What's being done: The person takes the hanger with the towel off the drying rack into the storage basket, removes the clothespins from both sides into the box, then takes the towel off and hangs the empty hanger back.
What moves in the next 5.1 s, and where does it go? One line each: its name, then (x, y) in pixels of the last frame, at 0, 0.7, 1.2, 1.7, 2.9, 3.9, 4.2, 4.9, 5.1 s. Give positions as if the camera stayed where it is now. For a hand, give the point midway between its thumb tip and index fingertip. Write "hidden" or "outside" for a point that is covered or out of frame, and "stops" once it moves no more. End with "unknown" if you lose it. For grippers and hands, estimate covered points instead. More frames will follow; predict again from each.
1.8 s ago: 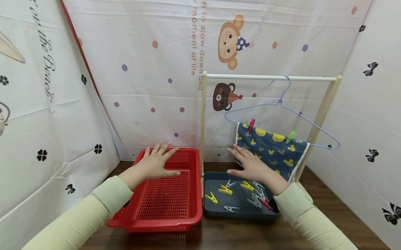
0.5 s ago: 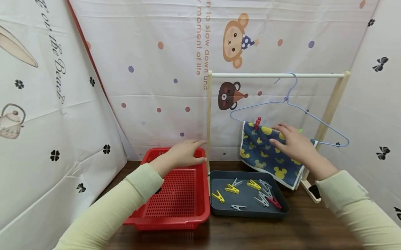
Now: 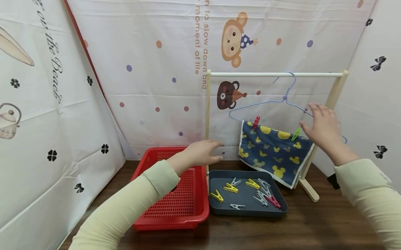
light blue wire hanger: (285, 102) (285, 102) (290, 98) (292, 89) (258, 96) (196, 105) (185, 111) (161, 116) (159, 117)
blue towel with yellow mouse pattern: (274, 152) (274, 152) (278, 150) (278, 144) (248, 164) (191, 169) (180, 172) (155, 178) (156, 176)
red clothespin: (256, 122) (256, 122) (259, 118) (259, 111) (223, 128) (166, 139) (154, 144) (132, 149) (132, 151)
green clothespin: (296, 134) (296, 134) (300, 131) (301, 125) (274, 136) (216, 142) (204, 146) (179, 146) (178, 145)
left hand: (225, 154) (222, 158) (217, 153) (209, 149) (189, 122) (155, 121) (143, 124) (116, 131) (115, 135)
right hand: (309, 112) (320, 120) (324, 115) (329, 109) (295, 115) (231, 120) (218, 128) (223, 133) (220, 136)

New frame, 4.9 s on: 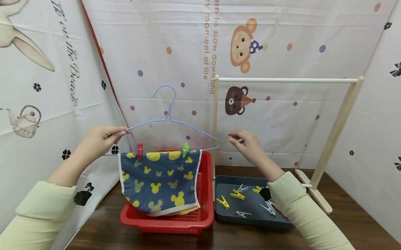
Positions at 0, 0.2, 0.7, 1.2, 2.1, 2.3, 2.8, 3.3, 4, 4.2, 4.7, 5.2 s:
light blue wire hanger: (169, 119) (167, 121) (167, 130) (165, 130) (164, 134) (164, 135) (166, 136) (167, 138) stops
blue towel with yellow mouse pattern: (160, 181) (161, 179) (162, 185) (161, 186) (158, 188) (158, 189) (158, 190) (158, 190) (158, 191) (158, 190) (159, 189) (162, 188)
red clothespin: (140, 151) (141, 153) (141, 161) (141, 162) (142, 166) (142, 167) (143, 166) (144, 170) (145, 169) (145, 164) (149, 157) (169, 152)
green clothespin: (185, 150) (185, 149) (184, 155) (183, 156) (183, 157) (183, 158) stops
left hand: (124, 133) (124, 136) (125, 147) (124, 149) (124, 154) (124, 155) (125, 157) stops
right hand: (230, 138) (227, 141) (197, 151) (159, 156) (137, 168) (137, 169) (138, 170) (139, 170) (140, 165) (141, 163) (143, 160) (163, 155)

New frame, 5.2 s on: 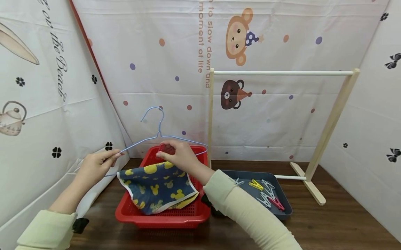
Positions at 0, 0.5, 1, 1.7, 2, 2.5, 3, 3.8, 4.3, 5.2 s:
red clothespin: (163, 149) (187, 148) (212, 156) (229, 182) (237, 189) (247, 193) stops
right hand: (158, 151) (183, 150) (208, 158) (226, 184) (235, 190) (243, 195) (243, 197) (232, 179) (208, 163) (179, 156)

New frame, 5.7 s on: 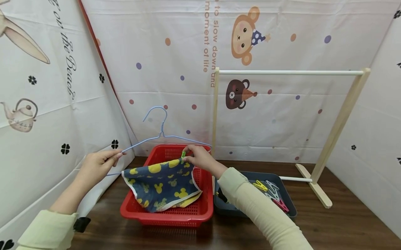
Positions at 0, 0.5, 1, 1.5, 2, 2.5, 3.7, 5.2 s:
green clothespin: (183, 157) (183, 159) (179, 158) (183, 155) (208, 163) (231, 177) (257, 189) (259, 192)
right hand: (183, 158) (183, 157) (179, 156) (182, 157) (207, 165) (230, 181) (252, 188) (254, 190)

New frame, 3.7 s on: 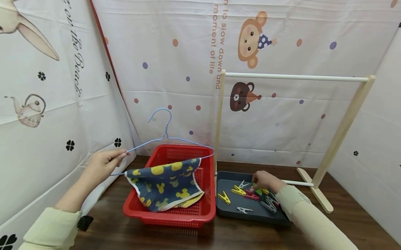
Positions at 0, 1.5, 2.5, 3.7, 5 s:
light blue wire hanger: (166, 138) (167, 137) (168, 138) (166, 136) (183, 116)
blue towel with yellow mouse pattern: (165, 185) (165, 184) (165, 184) (166, 187) (177, 172)
left hand: (125, 156) (125, 155) (126, 154) (124, 153) (155, 139)
right hand: (254, 190) (256, 193) (230, 171) (195, 149) (213, 135)

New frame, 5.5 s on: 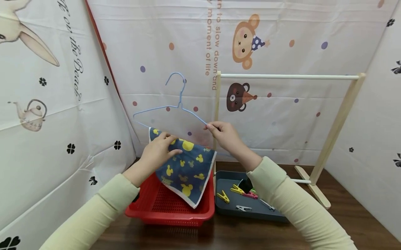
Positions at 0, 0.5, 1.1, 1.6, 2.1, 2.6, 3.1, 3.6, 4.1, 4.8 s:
light blue wire hanger: (180, 107) (182, 110) (186, 117) (185, 125) (190, 131) (194, 140) (199, 140) (204, 133) (203, 132) (200, 131)
blue towel with yellow mouse pattern: (183, 167) (185, 168) (185, 172) (185, 166) (180, 157) (166, 141) (162, 152) (172, 168) (172, 175) (175, 185)
left hand: (180, 146) (183, 144) (182, 145) (177, 136) (167, 122) (147, 100) (151, 112) (164, 132) (167, 144) (175, 165)
right hand: (206, 127) (208, 130) (212, 137) (212, 144) (215, 149) (218, 157) (223, 157) (228, 151) stops

